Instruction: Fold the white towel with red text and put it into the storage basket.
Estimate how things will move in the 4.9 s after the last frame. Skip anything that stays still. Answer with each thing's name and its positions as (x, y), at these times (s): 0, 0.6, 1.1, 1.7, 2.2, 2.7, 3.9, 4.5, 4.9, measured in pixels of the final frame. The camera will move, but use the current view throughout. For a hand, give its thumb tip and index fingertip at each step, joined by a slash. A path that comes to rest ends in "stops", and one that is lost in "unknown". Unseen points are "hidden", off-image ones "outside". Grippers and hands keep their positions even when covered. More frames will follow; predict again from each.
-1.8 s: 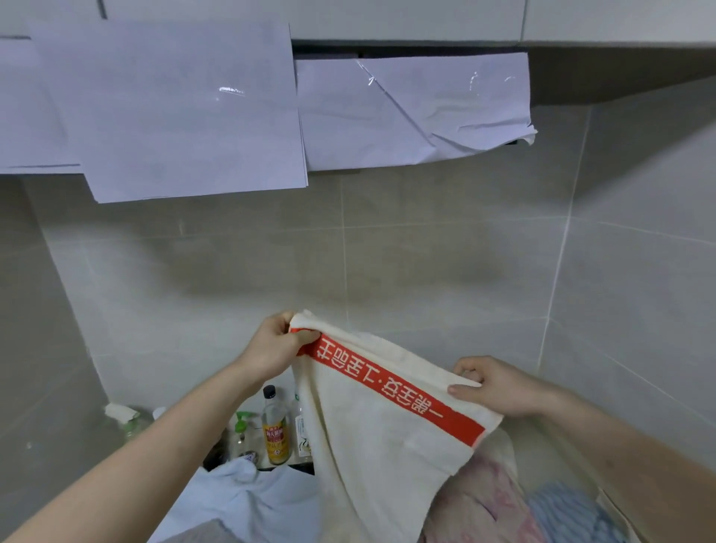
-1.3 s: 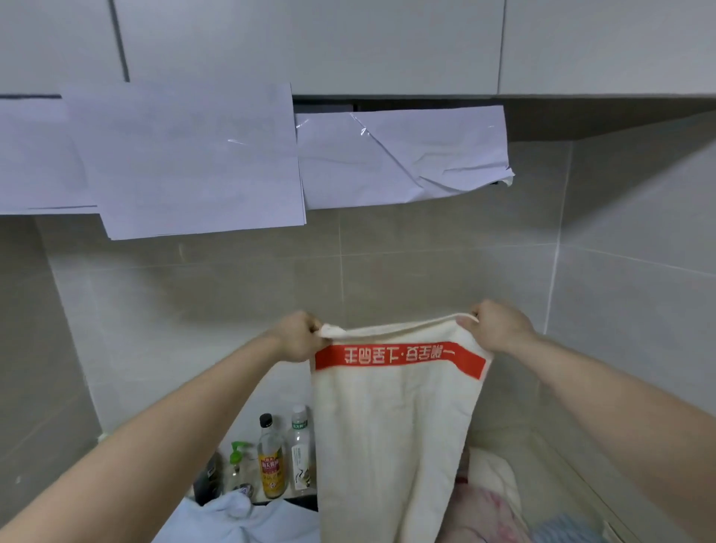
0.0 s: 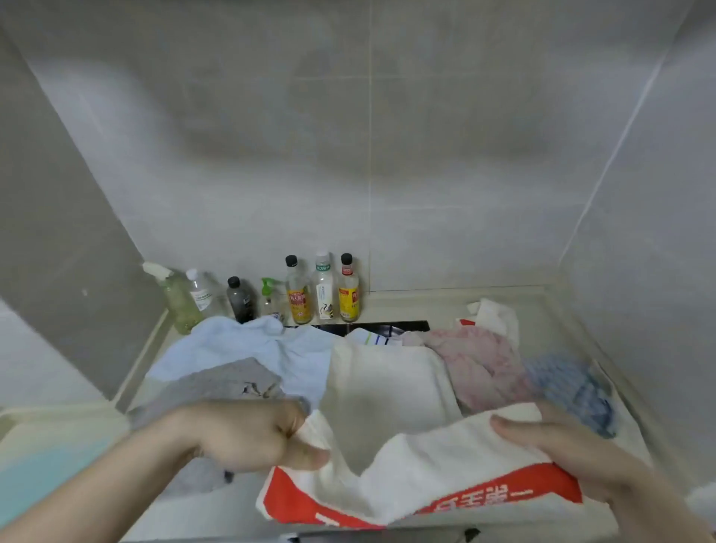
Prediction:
white towel with red text: (397, 437) (393, 461) (392, 432) (391, 404) (388, 401) (388, 398) (389, 387) (391, 413) (392, 433)
left hand: (330, 451)/(272, 449) (318, 418)/(309, 450) (324, 358)/(325, 371) (338, 335)/(335, 348) (336, 347)/(325, 331) (344, 352)/(348, 329) (339, 333)/(342, 333) (335, 346)/(337, 349) (328, 394)/(337, 390)
right hand: (486, 430)/(475, 401) (465, 419)/(459, 419) (459, 362)/(459, 368) (459, 347)/(458, 349) (442, 351)/(445, 347) (433, 355)/(427, 341) (435, 350)/(435, 346) (453, 365)/(454, 364) (467, 417)/(461, 412)

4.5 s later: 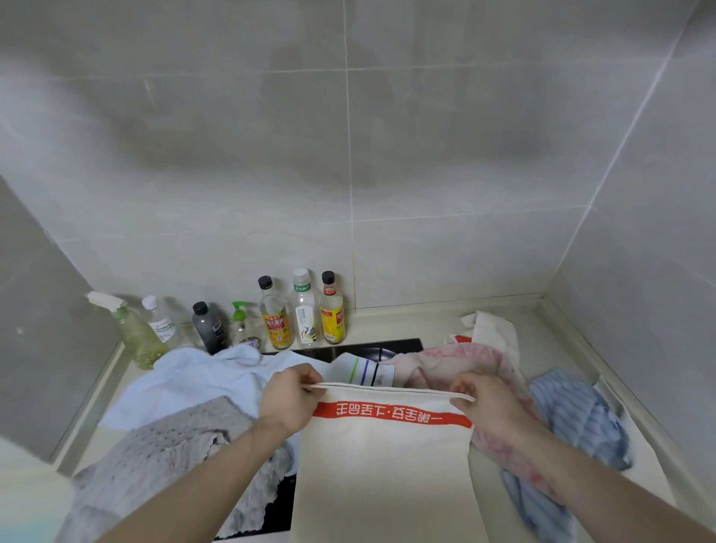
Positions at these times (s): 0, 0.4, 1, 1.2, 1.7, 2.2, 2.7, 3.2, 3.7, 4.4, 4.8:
white towel with red text: (387, 468) (389, 496) (384, 502) (388, 506) (390, 508) (405, 535) outside outside outside outside outside
left hand: (317, 388)/(320, 393) (311, 451)/(322, 447) (297, 540)/(312, 522) outside/(320, 529) (314, 537)/(298, 511) outside outside outside outside outside/(302, 527) (339, 536)/(327, 531)
right hand: (455, 401)/(456, 401) (475, 467)/(468, 463) outside outside (463, 526)/(490, 505) (482, 522)/(484, 519) (484, 524)/(489, 527) outside/(440, 542) outside (383, 541)/(401, 510) (393, 537)/(395, 530)

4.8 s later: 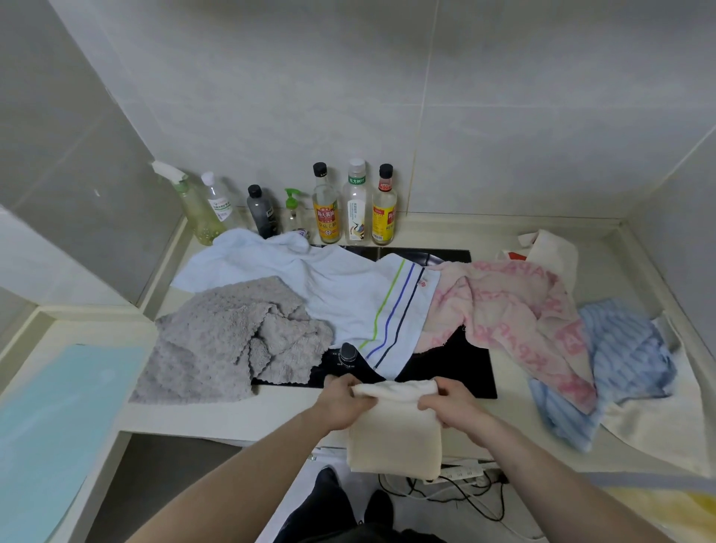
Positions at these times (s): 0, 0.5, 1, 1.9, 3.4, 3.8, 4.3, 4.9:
white towel with red text: (395, 428) (409, 419) (414, 415) (413, 396) (409, 402) (342, 440) outside outside
left hand: (375, 398)/(364, 393) (382, 393)/(385, 388) (390, 378)/(390, 378) (384, 415)/(396, 394) (370, 408)/(370, 405) (299, 461)/(290, 461) outside unknown
right hand: (422, 407)/(425, 402) (422, 387)/(426, 387) (428, 374)/(424, 368) (444, 416)/(440, 405) (437, 409)/(450, 391) (375, 447)/(380, 418) outside outside

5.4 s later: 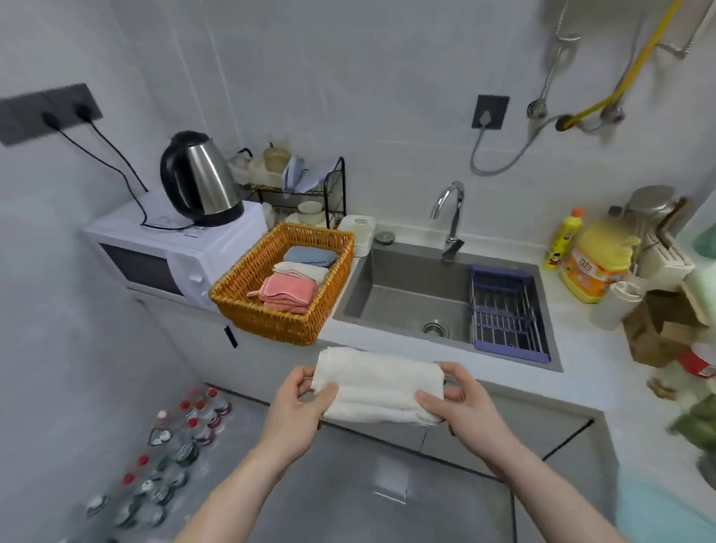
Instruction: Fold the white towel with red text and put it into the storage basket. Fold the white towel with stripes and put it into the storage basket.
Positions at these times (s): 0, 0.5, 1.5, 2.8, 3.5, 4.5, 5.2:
white towel with red text: (378, 386) (252, 283) (260, 284) (251, 286) (243, 272) (245, 284) hidden
left hand: (333, 384)/(330, 378) (239, 298)/(235, 291) (244, 286)/(249, 279) (245, 298)/(262, 291) (243, 289)/(260, 287) (351, 388)/(383, 384) outside
right hand: (418, 400)/(426, 375) (293, 299)/(304, 286) (287, 301)/(300, 300) (277, 307)/(303, 299) (267, 299)/(273, 303) (371, 474)/(406, 454) unknown

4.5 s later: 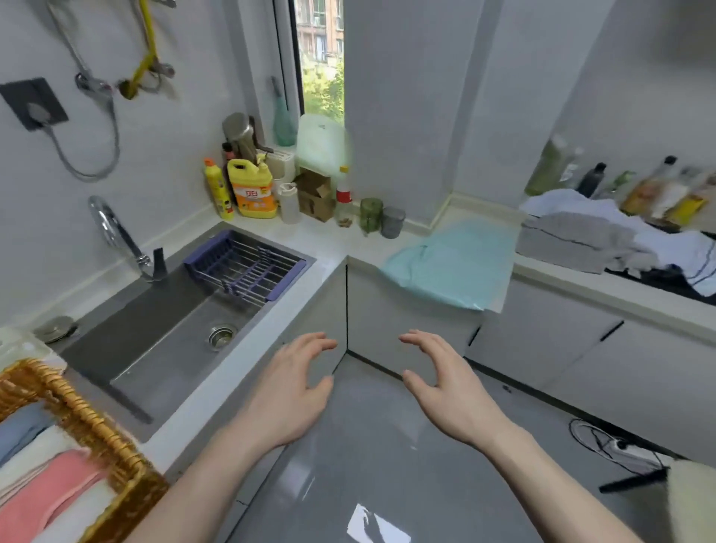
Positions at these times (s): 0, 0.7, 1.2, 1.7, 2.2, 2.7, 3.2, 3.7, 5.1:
white towel with stripes: (626, 224) (626, 224) (626, 224) (626, 224) (626, 224) (634, 229) (626, 234) (638, 231) (674, 191)
left hand: (327, 375)/(336, 342) (580, 305)/(594, 287) (633, 262)/(648, 250) (686, 255)/(698, 245) outside outside/(714, 282) (713, 287)/(713, 277) outside outside
right hand: (408, 371)/(400, 338) (676, 339)/(685, 309) outside outside outside outside outside outside outside

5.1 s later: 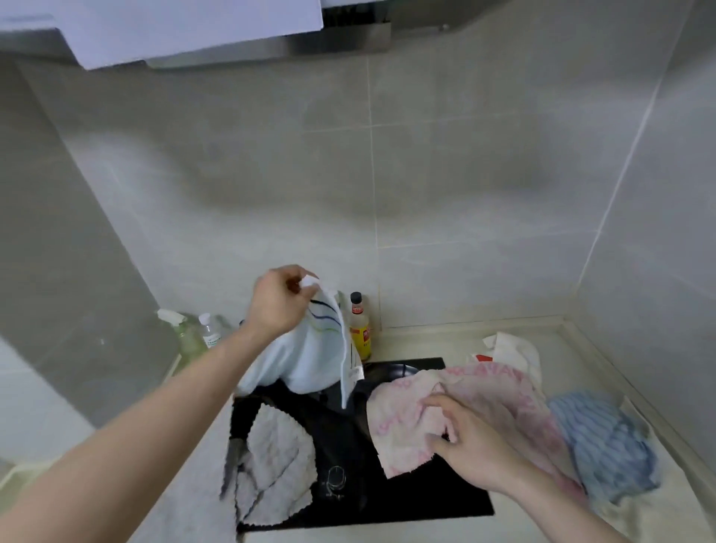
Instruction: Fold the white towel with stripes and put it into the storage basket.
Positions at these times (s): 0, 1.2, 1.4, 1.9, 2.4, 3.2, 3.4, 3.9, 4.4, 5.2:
white towel with stripes: (302, 349) (381, 303) (389, 319) (355, 321) (368, 316) (408, 329) (398, 332) (447, 297) (471, 354) (428, 329)
left hand: (314, 287)/(314, 287) (350, 78)/(370, 94) (325, 101)/(342, 119) (361, 104)/(381, 116) (380, 114)/(391, 126) (328, 151)/(329, 176) (340, 147)/(340, 171) (305, 79)/(319, 101) (302, 100)/(319, 121) (288, 101)/(299, 119)
right hand: (428, 436)/(420, 406) (421, 260)/(438, 280) (467, 255)/(470, 264) (410, 255)/(418, 242) (431, 246)/(444, 244) (508, 231)/(513, 238) (527, 255)/(528, 247) (623, 114)/(576, 118) outside (653, 91)/(605, 98)

